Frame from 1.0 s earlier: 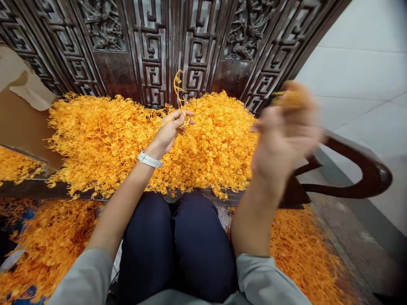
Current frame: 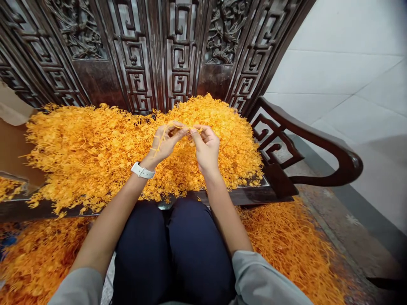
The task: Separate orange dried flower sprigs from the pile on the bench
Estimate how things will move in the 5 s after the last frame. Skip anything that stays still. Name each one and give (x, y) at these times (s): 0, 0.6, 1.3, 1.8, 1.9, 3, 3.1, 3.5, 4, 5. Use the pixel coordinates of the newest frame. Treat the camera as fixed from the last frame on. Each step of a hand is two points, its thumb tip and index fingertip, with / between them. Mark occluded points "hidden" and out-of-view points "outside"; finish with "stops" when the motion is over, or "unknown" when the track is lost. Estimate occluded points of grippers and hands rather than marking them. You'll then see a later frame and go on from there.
thin orange dried flower sprig: (169, 131) (170, 128) (164, 127) (179, 132) (180, 134) (173, 130) (174, 131) (172, 130) (168, 130) (175, 146)
left hand: (189, 130)/(186, 130) (179, 128)/(178, 128) (175, 123)/(176, 129) (190, 133)/(188, 137) (185, 130)/(183, 133) (174, 123)/(173, 125) (171, 122)/(170, 124) (172, 120)/(167, 120) (177, 128)/(175, 131) (189, 132)/(186, 138)
right hand: (193, 129)/(195, 129) (199, 132)/(195, 136) (182, 144)/(191, 149) (197, 136)/(201, 139) (199, 136)/(200, 139) (189, 145)/(191, 149) (191, 144)/(191, 150) (190, 146)/(198, 149) (216, 135)/(227, 132) (196, 141)/(203, 138)

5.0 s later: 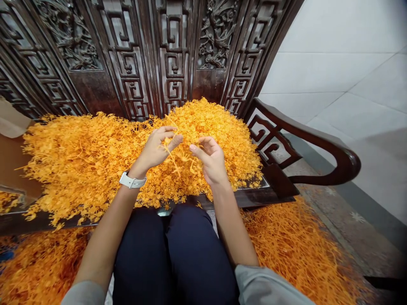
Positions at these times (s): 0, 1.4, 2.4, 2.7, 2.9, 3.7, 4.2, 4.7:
thin orange dried flower sprig: (170, 152) (130, 139) (163, 152) (169, 151) (171, 151) (146, 138) (168, 151) (144, 137)
left hand: (184, 138)/(182, 143) (123, 114)/(136, 131) (150, 121)/(157, 128) (155, 114)/(169, 129) (154, 116)/(172, 132) (127, 120)/(142, 135) (147, 118)/(164, 136) (127, 121)/(144, 134)

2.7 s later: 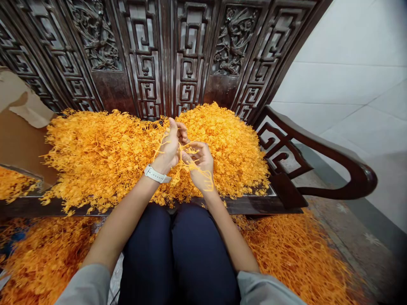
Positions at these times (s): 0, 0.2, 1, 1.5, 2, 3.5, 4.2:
thin orange dried flower sprig: (181, 150) (183, 151) (159, 137) (180, 150) (157, 135) (182, 146) (142, 126)
left hand: (171, 115)/(183, 129) (169, 116)/(185, 132) (143, 118)/(155, 133) (162, 117)/(177, 136) (143, 119)/(157, 132) (206, 160)/(203, 144) (162, 118)/(154, 124)
right hand: (181, 153)/(188, 147) (189, 149)/(188, 150) (212, 150)/(213, 147) (186, 155)/(185, 147) (224, 203)/(214, 203) (216, 147)/(207, 151) unknown

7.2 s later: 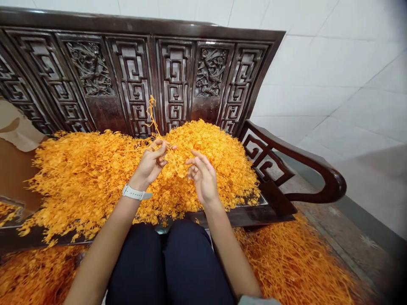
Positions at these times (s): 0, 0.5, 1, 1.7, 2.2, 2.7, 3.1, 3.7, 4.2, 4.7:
thin orange dried flower sprig: (156, 130) (177, 150) (181, 149) (158, 132) (158, 134) (140, 132) (156, 120) (162, 136) (158, 138) (151, 130)
left hand: (168, 145)/(162, 146) (184, 154)/(180, 155) (185, 162)/(180, 156) (166, 146)/(161, 148) (164, 143)/(162, 148) (149, 141)/(143, 142) (168, 135)/(165, 135) (178, 152)/(172, 153) (174, 151)/(171, 150) (159, 136)/(159, 140)
right hand: (196, 158)/(191, 153) (184, 163)/(184, 171) (193, 175)/(189, 183) (201, 154)/(199, 152) (189, 162)/(182, 166) (221, 169)/(208, 173) (187, 160)/(179, 160) (176, 165)/(179, 172) (165, 189)/(176, 195) (185, 214)/(181, 216)

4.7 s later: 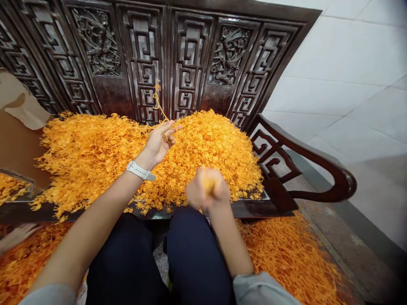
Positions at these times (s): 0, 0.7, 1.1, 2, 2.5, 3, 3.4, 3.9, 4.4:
thin orange dried flower sprig: (163, 114) (176, 122) (179, 131) outside hidden hidden hidden hidden hidden
bushy orange dried flower sprig: hidden hidden hidden hidden hidden (159, 131) (186, 76) (232, 131) (181, 128)
left hand: (172, 122)/(171, 125) (166, 125)/(175, 128) (174, 129)/(183, 136) (184, 153)/(185, 154) (160, 159)/(160, 155) (162, 163)/(165, 159) (164, 158)/(164, 153) (217, 138)/(209, 140) (186, 139)/(180, 138)
right hand: (202, 200)/(197, 202) (206, 194)/(190, 202) (200, 155)/(196, 158) (370, 263)/(342, 226) (178, 184)/(177, 184) (161, 136)/(162, 134) (180, 81)/(182, 91) (220, 122)/(217, 128) (231, 128)/(227, 134)

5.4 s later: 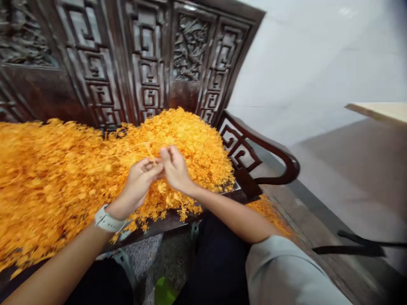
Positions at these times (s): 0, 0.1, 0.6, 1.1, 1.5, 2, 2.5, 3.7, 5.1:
bushy orange dried flower sprig: (156, 163) (152, 155) (159, 168) (135, 175) (133, 157) (143, 159) (137, 160) (138, 163) (133, 168)
left hand: (165, 163)/(159, 162) (164, 158)/(160, 163) (168, 154)/(155, 178) (132, 162)/(124, 188) (148, 162)/(133, 181) (154, 160)/(150, 167) (160, 167)/(152, 166) (151, 160)/(137, 161) (140, 154)/(134, 163)
right hand: (160, 147)/(163, 157) (159, 147)/(164, 158) (161, 147)/(168, 162) (185, 128)/(187, 151) (206, 118)/(204, 125) (157, 153)/(161, 157) (154, 150)/(160, 163) (168, 141)/(167, 150) (205, 117)/(206, 131)

